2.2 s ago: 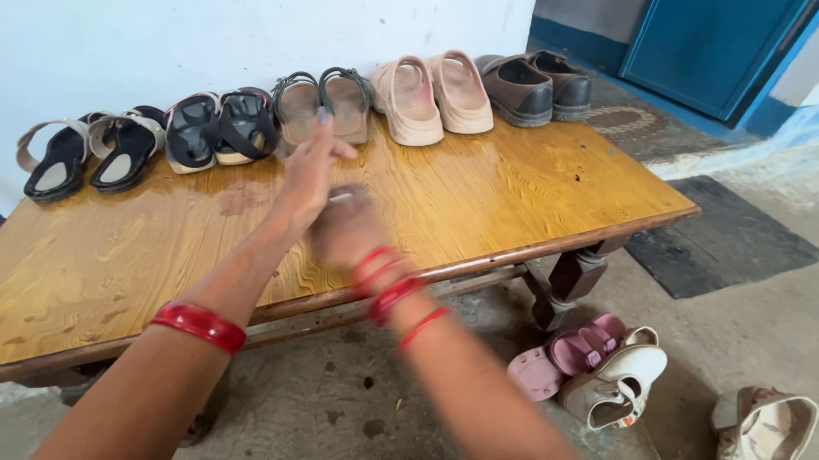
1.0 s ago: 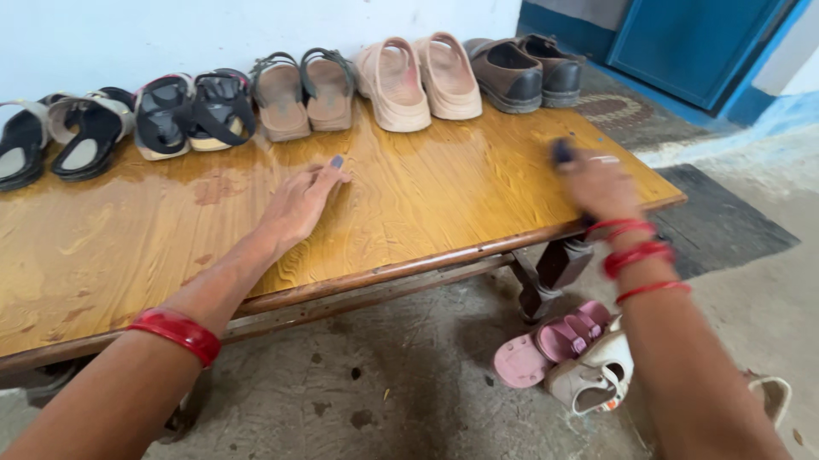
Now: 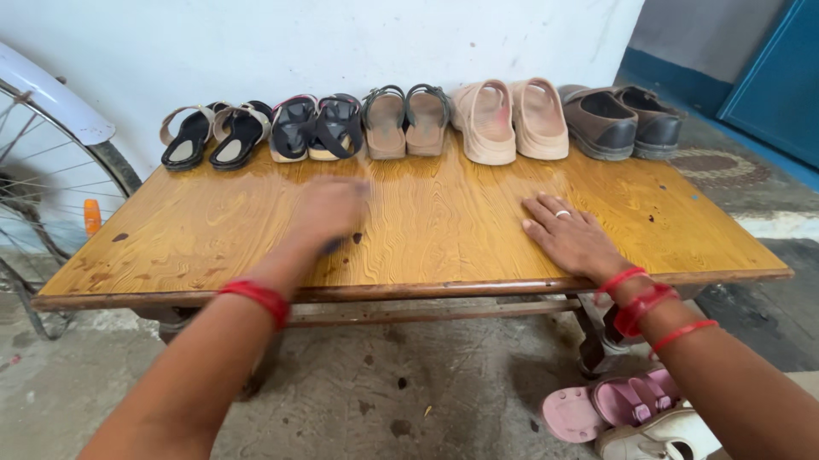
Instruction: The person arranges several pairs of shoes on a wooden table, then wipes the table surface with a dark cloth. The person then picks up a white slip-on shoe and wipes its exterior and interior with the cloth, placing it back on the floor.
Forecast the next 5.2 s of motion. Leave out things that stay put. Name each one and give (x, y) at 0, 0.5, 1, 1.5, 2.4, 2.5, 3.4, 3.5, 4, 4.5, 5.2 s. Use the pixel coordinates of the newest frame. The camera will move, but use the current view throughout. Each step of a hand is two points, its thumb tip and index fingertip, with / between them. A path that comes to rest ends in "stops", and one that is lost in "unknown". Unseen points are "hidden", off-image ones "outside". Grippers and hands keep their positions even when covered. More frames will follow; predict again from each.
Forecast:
dark blue cloth: (335, 236) (498, 245) (317, 242) (260, 253) (125, 268) (145, 268) (306, 250) (390, 247) (314, 221) (299, 262) (155, 272)
left hand: (360, 198)/(365, 188) (512, 234)/(517, 218) (310, 213)/(301, 205) (257, 224)/(251, 212) (105, 232)/(99, 227) (122, 238)/(113, 232) (300, 232)/(292, 222) (388, 217)/(395, 202) (316, 194)/(309, 178) (295, 236)/(293, 226) (184, 298)/(153, 261)
right hand: (528, 224)/(529, 197) (526, 218)/(530, 194) (501, 214)/(506, 190) (470, 220)/(469, 193) (465, 221)/(462, 194) (465, 220)/(462, 195) (462, 219)/(462, 193) (461, 221)/(461, 195) (468, 223)/(467, 196) (464, 219)/(464, 193) (472, 218)/(470, 191)

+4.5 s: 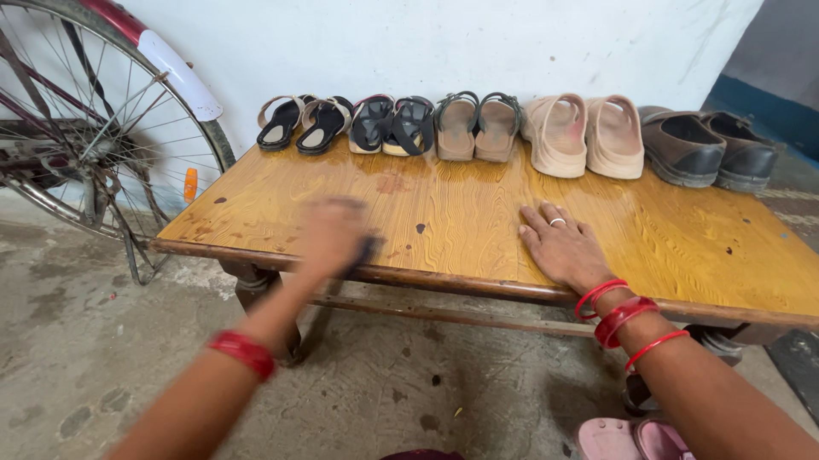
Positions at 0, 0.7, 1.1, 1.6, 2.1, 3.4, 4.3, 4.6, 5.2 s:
dark blue cloth: (361, 248) (241, 237) (413, 246) (234, 260) (425, 254) (294, 242) (536, 280) (630, 280) (601, 287)
left hand: (361, 223)/(360, 215) (260, 264)/(241, 227) (441, 291)/(411, 250) (246, 250)/(230, 230) (437, 269)/(419, 255) (284, 226)/(282, 236) (535, 165)/(529, 180) (606, 215)/(587, 213) (607, 241)/(598, 233)
right hand: (523, 229)/(526, 205) (532, 230)/(533, 203) (534, 230)/(536, 205) (535, 233)/(535, 205) (531, 230)/(532, 204) (530, 233)/(532, 208) (505, 289)/(519, 242) (608, 317)/(615, 260) (599, 309)/(596, 256)

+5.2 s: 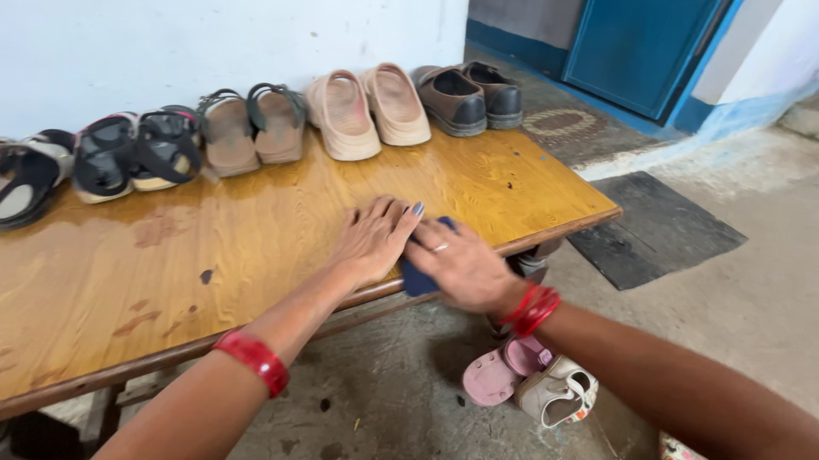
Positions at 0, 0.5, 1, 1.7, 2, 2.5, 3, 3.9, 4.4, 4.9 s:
dark blue cloth: (422, 266) (494, 238) (574, 216) (569, 215) (474, 243) (546, 219) (468, 250) (475, 236) (407, 236) (485, 178)
left hand: (413, 219)/(407, 211) (429, 217)/(415, 209) (430, 212)/(422, 214) (432, 213)/(423, 215) (431, 210)/(421, 214) (435, 213)/(424, 214) (434, 212)/(423, 213) (433, 208)/(420, 219) (406, 187)/(407, 194) (417, 192)/(409, 208)
right hand: (429, 286)/(405, 240) (497, 261)/(482, 214) (584, 239)/(562, 195) (573, 235)/(553, 197) (485, 268)/(464, 224) (548, 240)/(535, 201) (481, 285)/(459, 238) (488, 262)/(459, 235) (402, 247)/(395, 234) (476, 195)/(476, 178)

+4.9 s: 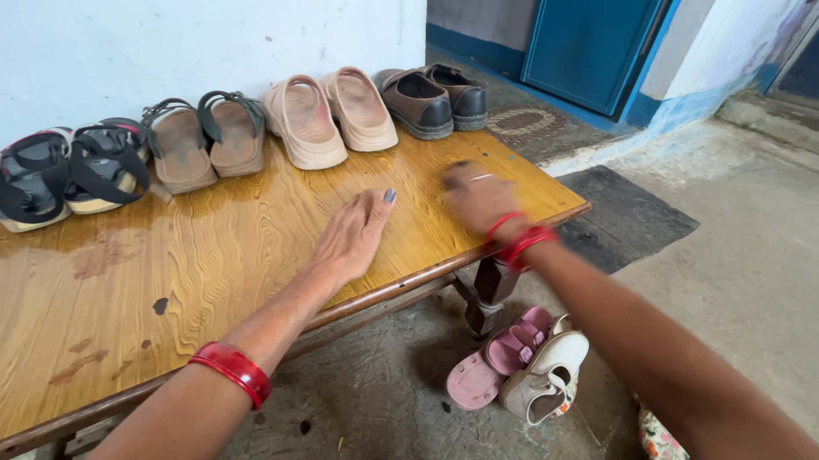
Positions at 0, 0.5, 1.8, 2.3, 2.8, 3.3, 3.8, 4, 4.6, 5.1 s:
dark blue cloth: (458, 176) (506, 166) (411, 224) (406, 219) (527, 174) (409, 216) (421, 212) (386, 253) (399, 219) (499, 171)
left hand: (387, 194)/(380, 210) (394, 201)/(378, 222) (392, 197)/(382, 220) (388, 194)/(384, 214) (388, 191)/(382, 212) (387, 193)/(381, 209) (386, 192)/(381, 213) (386, 194)/(382, 210) (382, 190)/(377, 209) (324, 170)/(334, 195)
right hand: (450, 195)/(448, 177) (490, 175)/(498, 160) (427, 251)/(410, 232) (410, 250)/(409, 225) (510, 176)/(517, 164) (425, 241)/(412, 225) (423, 244)/(421, 222) (389, 279)/(384, 247) (402, 253)/(400, 228) (483, 186)/(488, 175)

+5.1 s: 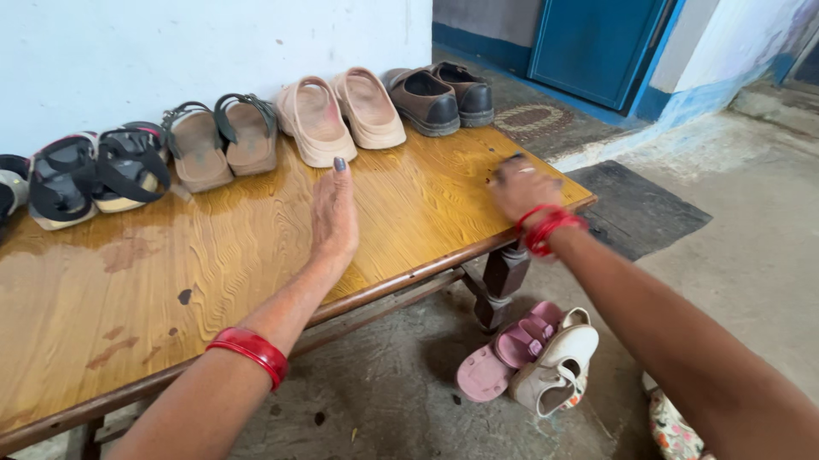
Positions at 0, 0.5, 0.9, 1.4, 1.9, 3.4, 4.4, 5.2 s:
dark blue cloth: (508, 167) (430, 165) (464, 182) (514, 169) (434, 231) (584, 380) (642, 260) (496, 230)
white slip-on shoe with strap: (555, 369) (555, 369) (555, 369) (555, 369) (555, 369) (555, 369) (592, 306) (481, 265)
left hand: (339, 166)/(347, 192) (377, 177)/(361, 184) (389, 184)/(376, 202) (398, 192)/(378, 211) (403, 201)/(383, 201) (546, 347)/(530, 325) (574, 240)/(599, 251) (450, 205)/(487, 209)
right hand: (492, 182)/(497, 171) (422, 185)/(419, 172) (453, 205)/(451, 187) (503, 183)/(504, 165) (445, 264)/(435, 235) (580, 397)/(577, 375) (630, 272)/(607, 247) (491, 257)/(497, 205)

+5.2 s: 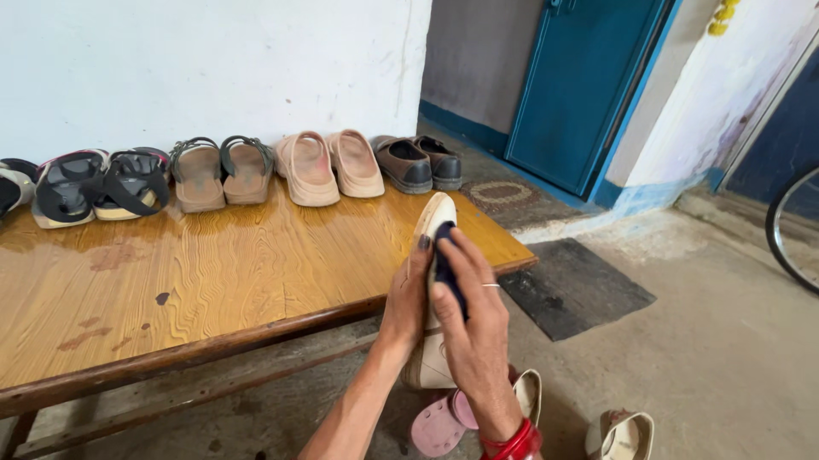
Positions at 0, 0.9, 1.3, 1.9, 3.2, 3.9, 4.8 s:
dark blue cloth: (447, 262) (513, 252) (499, 242) (504, 247) (491, 273) (494, 247) (442, 291)
white slip-on shoe with strap: (433, 287) (487, 305) (471, 324) (476, 328) (462, 302) (450, 306) (393, 263)
left hand: (415, 244)/(446, 254) (478, 276)/(487, 279) (478, 282)/(480, 282) (476, 284)/(471, 287) (479, 296)/(439, 269) (460, 271)/(444, 254) (391, 235)/(376, 232)
right hand: (441, 282)/(448, 244) (504, 262)/(514, 230) (479, 266)/(475, 264) (466, 275)/(474, 253) (503, 251)/(484, 238) (501, 244)/(494, 222) (446, 288)/(437, 270)

